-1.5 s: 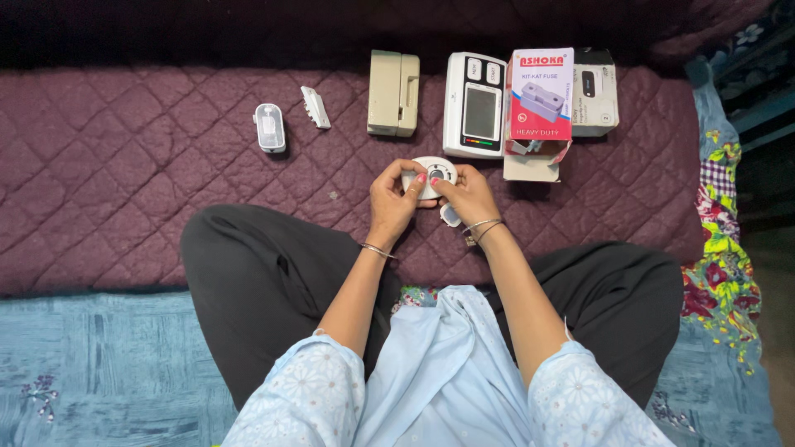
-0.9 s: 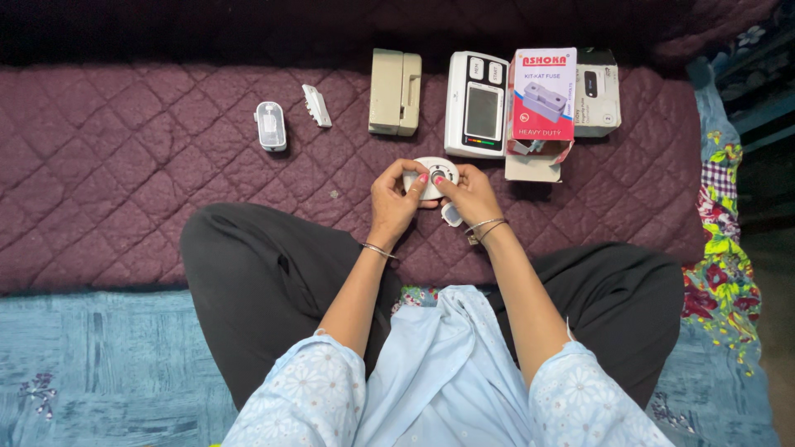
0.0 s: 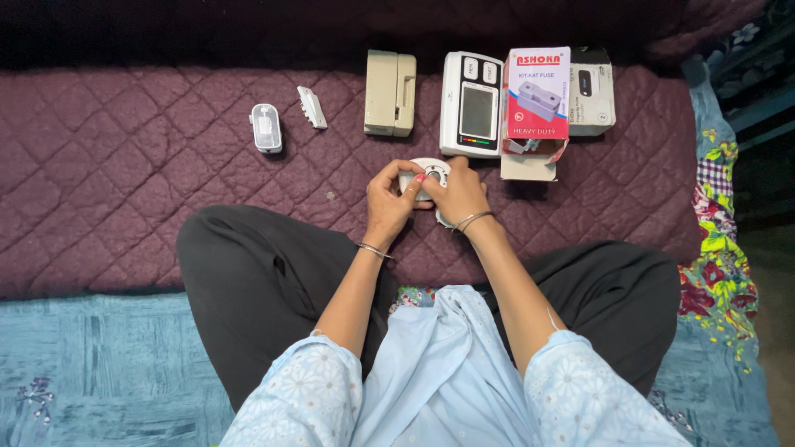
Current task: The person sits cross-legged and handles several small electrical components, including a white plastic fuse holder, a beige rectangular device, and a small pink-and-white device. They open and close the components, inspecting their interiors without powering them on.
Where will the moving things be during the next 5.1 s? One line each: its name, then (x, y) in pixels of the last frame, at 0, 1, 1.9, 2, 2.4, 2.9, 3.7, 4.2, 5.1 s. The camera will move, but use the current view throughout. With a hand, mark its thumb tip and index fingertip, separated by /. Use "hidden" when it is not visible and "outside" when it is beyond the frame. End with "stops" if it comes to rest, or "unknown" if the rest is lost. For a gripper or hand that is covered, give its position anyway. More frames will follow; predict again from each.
silver coin cell battery: (434, 176) hidden (434, 179) (434, 180) (435, 179) (432, 183) (432, 183) (435, 182) (452, 181)
left hand: (423, 176)/(423, 171) (429, 173)/(420, 174) (425, 184)/(415, 180) stops
right hand: (424, 176)/(449, 168) (428, 183)/(438, 162) (433, 182)/(442, 166) (432, 183)/(442, 167) (434, 181)/(441, 165) (438, 181)/(441, 161) (437, 184)/(440, 161) (432, 193)/(428, 169) (450, 186)/(459, 181)

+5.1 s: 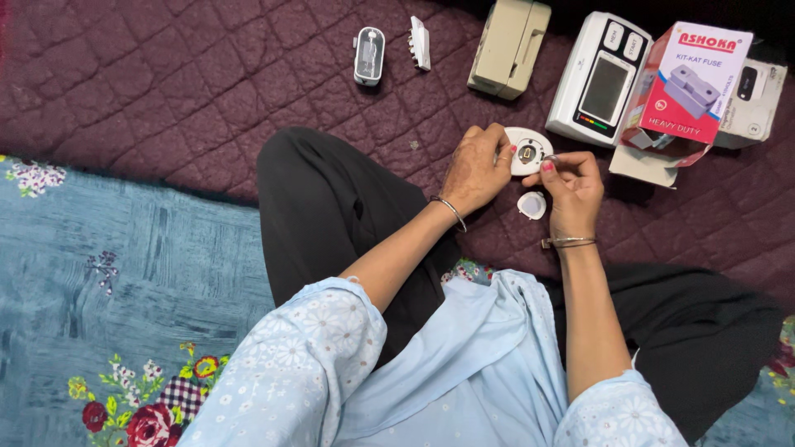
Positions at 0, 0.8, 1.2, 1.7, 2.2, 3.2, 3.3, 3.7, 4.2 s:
silver coin cell battery: (549, 158) (556, 161) (552, 160) (558, 152) (553, 154) (544, 159) (542, 159) (538, 160) (531, 154)
left hand: (510, 148)/(503, 146) (516, 154)/(505, 152) (511, 152)/(502, 150) (516, 151)/(506, 138) (520, 144)/(520, 131) (522, 163)/(541, 154) (521, 151)/(533, 142) (525, 171)/(540, 139) (518, 157)/(519, 144)
right hand: (546, 163)/(557, 160) (548, 163)/(554, 165) (544, 162)/(549, 165) (559, 161)/(563, 161) (553, 157)/(555, 143) (545, 169)/(550, 157) (546, 168)/(551, 157) (538, 168)/(548, 159) (533, 165)/(539, 156)

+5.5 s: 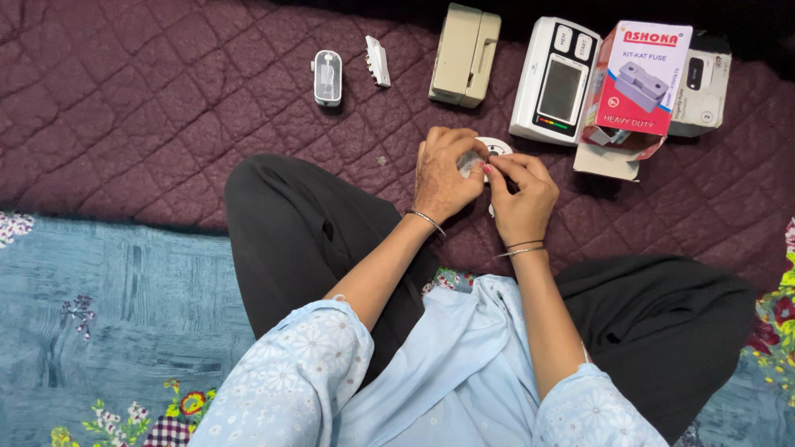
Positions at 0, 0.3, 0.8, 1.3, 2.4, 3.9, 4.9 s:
right hand: (490, 166)/(495, 156) (490, 166)/(493, 156) (491, 167)/(489, 156) (489, 163)/(512, 149) (489, 162)/(513, 153) (495, 163)/(507, 157) (493, 163)/(507, 156)

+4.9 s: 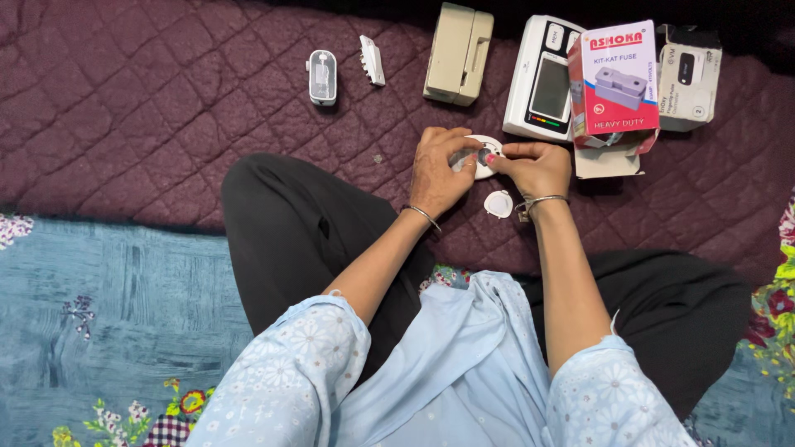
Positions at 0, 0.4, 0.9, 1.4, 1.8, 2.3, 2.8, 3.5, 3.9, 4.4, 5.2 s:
left hand: (472, 161)/(477, 147) (470, 161)/(474, 147) (472, 159)/(472, 147) (471, 160)/(470, 146) (472, 158)/(472, 144) (472, 158)/(472, 145) (473, 158)/(471, 145) (477, 160)/(463, 135) stops
right hand: (491, 160)/(505, 154) (490, 160)/(506, 154) (493, 161)/(507, 152) (490, 162)/(510, 154) (493, 159)/(508, 151) (490, 159)/(508, 153) (492, 159)/(507, 152) (491, 162)/(508, 159) (491, 161)/(505, 157) (491, 158)/(506, 155) (512, 161)/(519, 156)

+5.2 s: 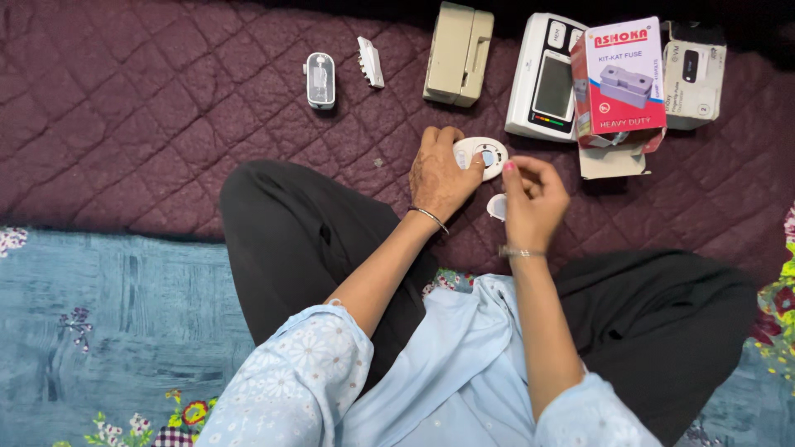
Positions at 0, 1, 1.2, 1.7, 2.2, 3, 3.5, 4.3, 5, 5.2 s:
left hand: (481, 157)/(461, 141) (484, 159)/(466, 141) (487, 158)/(468, 140) (490, 162)/(473, 145) (489, 163)/(471, 145) (483, 155)/(465, 137) (481, 155)/(464, 136) (481, 163)/(461, 158) stops
right hand: (508, 162)/(514, 157) (731, 336)/(734, 132) outside outside outside (491, 175)/(493, 148) (491, 168)/(500, 150) (496, 160)/(496, 153) (503, 182)/(488, 161) (505, 182)/(487, 160)

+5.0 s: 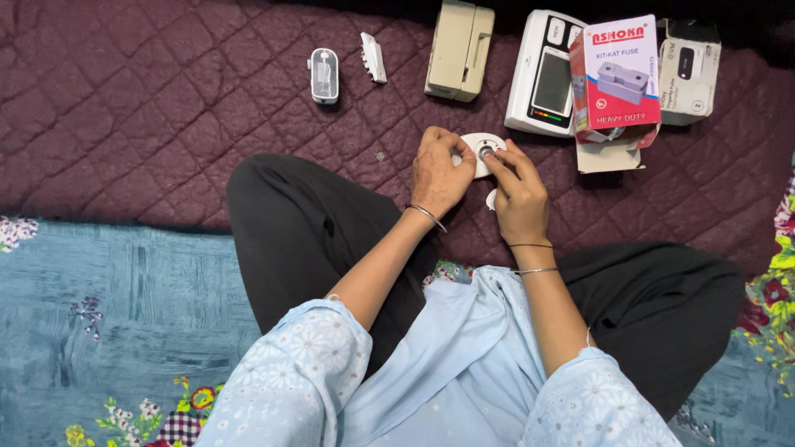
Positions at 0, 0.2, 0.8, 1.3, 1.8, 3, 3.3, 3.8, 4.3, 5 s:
right hand: (502, 177)/(487, 155) (504, 177)/(486, 155) (488, 163)/(488, 151) (484, 162)/(481, 150) (484, 155)/(481, 154) (478, 153)/(492, 148) (488, 154)/(497, 145) (494, 158)/(502, 144) (491, 185)/(506, 154) (494, 192)/(500, 188)

